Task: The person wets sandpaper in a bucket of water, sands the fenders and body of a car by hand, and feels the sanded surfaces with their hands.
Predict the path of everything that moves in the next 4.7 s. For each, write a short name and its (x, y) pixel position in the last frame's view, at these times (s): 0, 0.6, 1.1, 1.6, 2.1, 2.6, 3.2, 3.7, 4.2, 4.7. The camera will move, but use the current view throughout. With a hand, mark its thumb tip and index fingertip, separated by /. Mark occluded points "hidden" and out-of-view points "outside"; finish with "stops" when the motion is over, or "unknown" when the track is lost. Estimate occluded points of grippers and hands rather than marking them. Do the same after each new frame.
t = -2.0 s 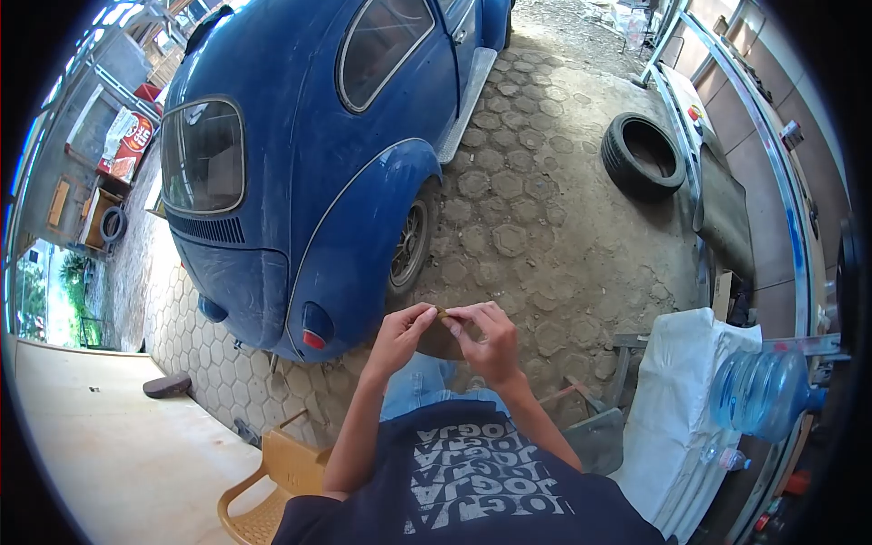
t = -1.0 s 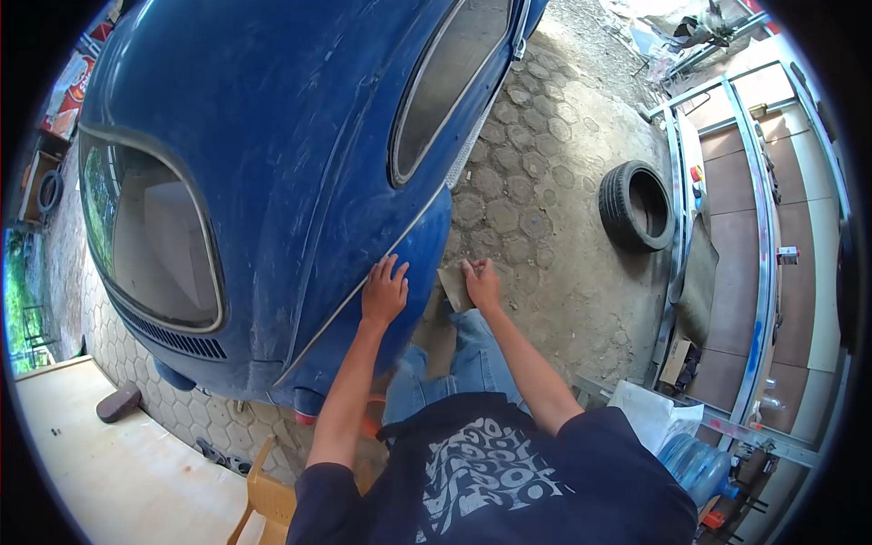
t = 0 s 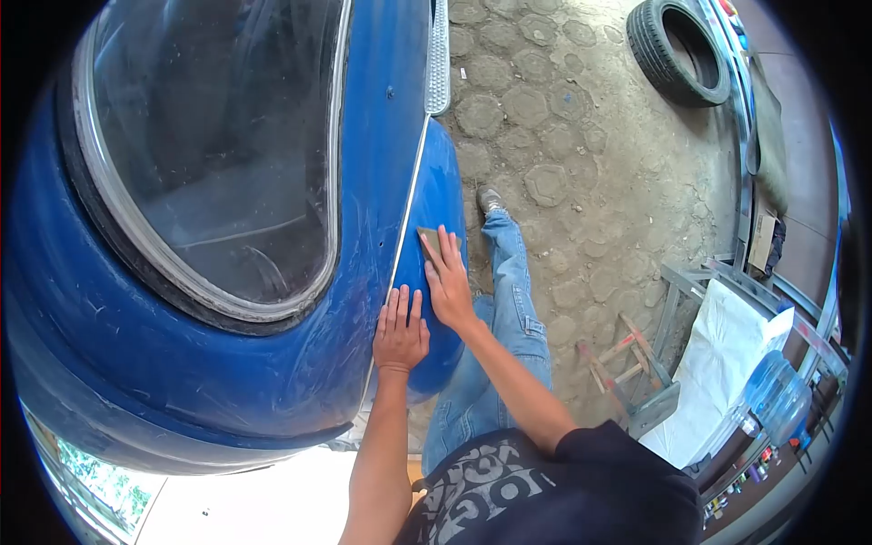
brown sandpaper sheet: (432, 245) (441, 153) (458, 179) (440, 185) (451, 136) (437, 123) (431, 189) (488, 424) (474, 490) (432, 487)
left hand: (420, 321)/(417, 291) (420, 322)/(418, 291) (419, 323)/(415, 294) (417, 326)/(412, 298) (417, 335)/(412, 306) (416, 335)/(412, 306) (420, 322)/(417, 293) (455, 451)/(427, 432) (471, 494)/(448, 499) (442, 504)/(422, 491)
right hand: (431, 252)/(424, 225) (440, 171)/(435, 154) (459, 186)/(455, 171) (433, 196)/(428, 171) (448, 135)/(445, 127) (433, 131)/(427, 121) (450, 244)/(427, 222) (482, 414)/(472, 396) (478, 489)/(452, 484) (419, 489)/(419, 477)

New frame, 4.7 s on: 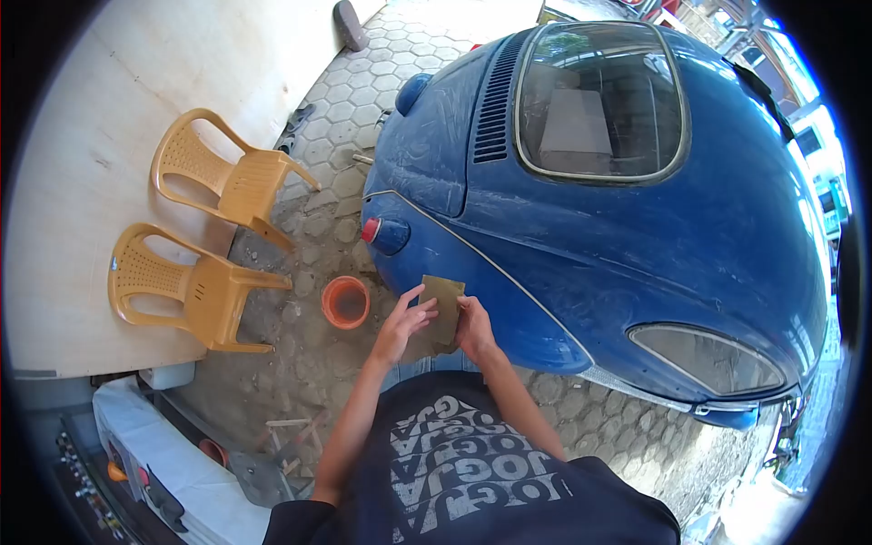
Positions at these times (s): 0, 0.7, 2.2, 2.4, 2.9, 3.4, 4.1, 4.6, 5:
brown sandpaper sheet: (441, 308) (457, 269) (431, 258) (421, 245) (417, 247) (422, 300) (430, 281) (445, 293) (430, 279)
left hand: (419, 311)/(422, 286) (384, 323)/(401, 314) (385, 406)/(389, 407) (395, 403)/(396, 403) (415, 383)/(403, 382) (413, 389)/(403, 390) (410, 388)/(401, 388) (410, 380)/(402, 380) unknown
right hand: (453, 297)/(441, 293) (464, 281)/(457, 266) (434, 272)/(415, 260) (422, 259)/(407, 249) (418, 262)/(403, 250) (424, 312)/(409, 310) (436, 294)/(418, 289) (451, 304)/(429, 299) (436, 296)/(416, 289)

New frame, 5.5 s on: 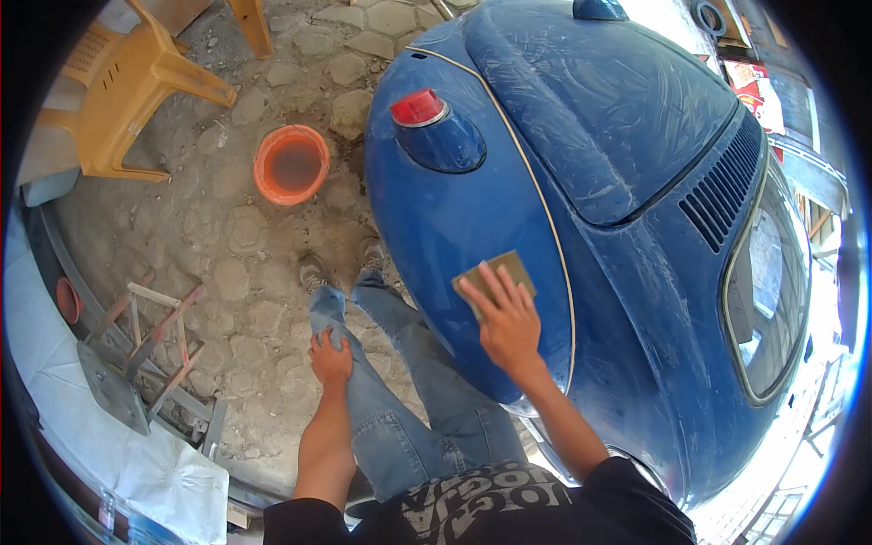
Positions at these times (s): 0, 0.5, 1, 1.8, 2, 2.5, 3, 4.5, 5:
brown sandpaper sheet: (493, 283) (515, 241) (514, 201) (516, 315) (514, 284) (505, 322) (501, 235) (495, 295) (454, 233)
right hand: (488, 312)/(468, 280) (501, 265)/(490, 233) (501, 229)/(490, 194) (508, 347)/(492, 314) (504, 316)/(492, 279) (499, 350)/(483, 318) (491, 262)/(479, 228) (490, 321)/(475, 286) (442, 265)/(429, 240)

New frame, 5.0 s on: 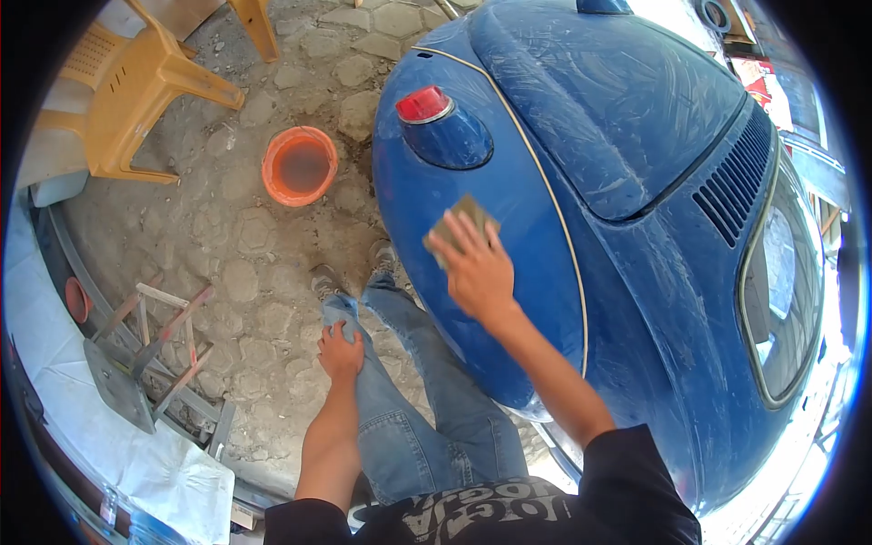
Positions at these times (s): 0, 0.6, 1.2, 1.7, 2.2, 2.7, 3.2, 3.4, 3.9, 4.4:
brown sandpaper sheet: (461, 230) (496, 187) (492, 157) (558, 378) (468, 462) (412, 497) (528, 449) (547, 429) (532, 431) (523, 418)
right hand: (449, 264)/(435, 238) (483, 217)/(470, 191) (482, 181)/(479, 150) (543, 409)/(553, 379) (464, 466)/(468, 458) (425, 499)/(418, 493) (520, 452)/(525, 444) (537, 430)/(542, 426) (530, 429)/(529, 430) (525, 415)/(523, 409)

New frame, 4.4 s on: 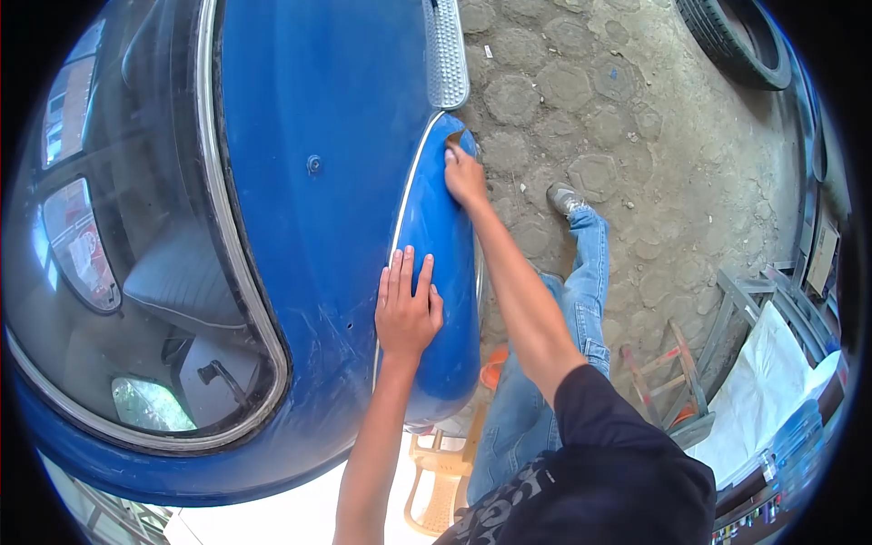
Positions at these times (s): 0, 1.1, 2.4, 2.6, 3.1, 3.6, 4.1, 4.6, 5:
brown sandpaper sheet: (455, 140) (466, 192) (464, 114) (456, 119) (469, 132) (460, 123) (474, 198) (753, 262) (683, 321)
left hand: (428, 290)/(428, 258) (429, 286)/(429, 255) (445, 242)/(442, 213) (445, 245)/(441, 217) (444, 248)/(438, 223) (444, 243)/(441, 216) (438, 234)/(429, 213) (509, 418)/(501, 410) (550, 443)/(548, 438)
right hand: (450, 154)/(449, 146) (461, 202)/(465, 192) (460, 141)/(459, 132) (450, 118)/(459, 115) (467, 139)/(462, 133) (459, 131)/(453, 124) (480, 212)/(472, 194) (745, 264)/(752, 255) (610, 384)/(626, 337)

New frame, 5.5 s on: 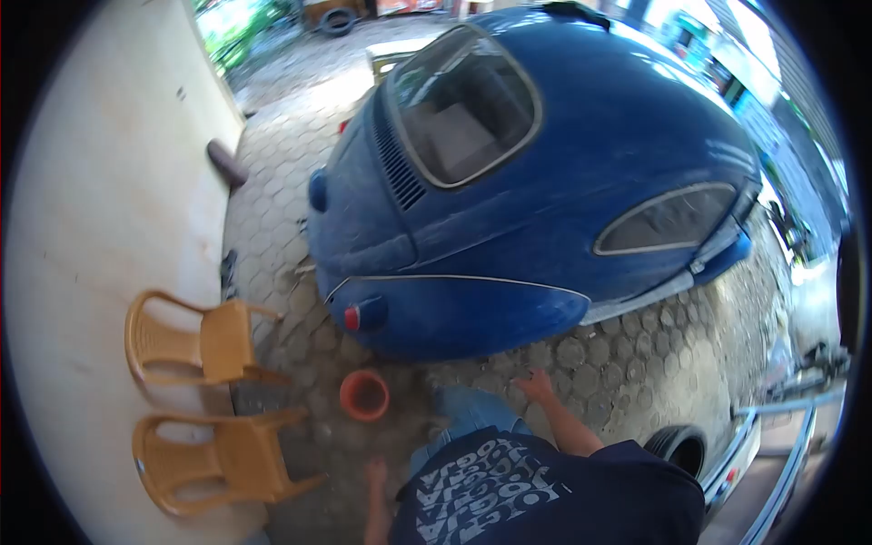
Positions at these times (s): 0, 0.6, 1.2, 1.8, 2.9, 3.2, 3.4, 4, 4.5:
brown sandpaper sheet: (507, 419) (417, 346) (422, 364) (382, 402) hidden hidden (283, 401) (261, 394) (367, 405)
left hand: (381, 458)/(379, 459) (436, 517)/(439, 518) (338, 501)/(343, 502) (266, 505)/(273, 507) (208, 344)/(208, 349) (246, 282)/(247, 288) (267, 261)/(269, 263) (309, 272)/(311, 275) (363, 327)/(368, 325)
right hand: (512, 383)/(525, 372) (416, 352)/(420, 345) (421, 369)/(427, 356) (382, 413)/(382, 400) (326, 364)/(346, 364) (327, 411)/(340, 415) (286, 403)/(289, 408) (263, 393)/(264, 400) (363, 402)/(369, 404)

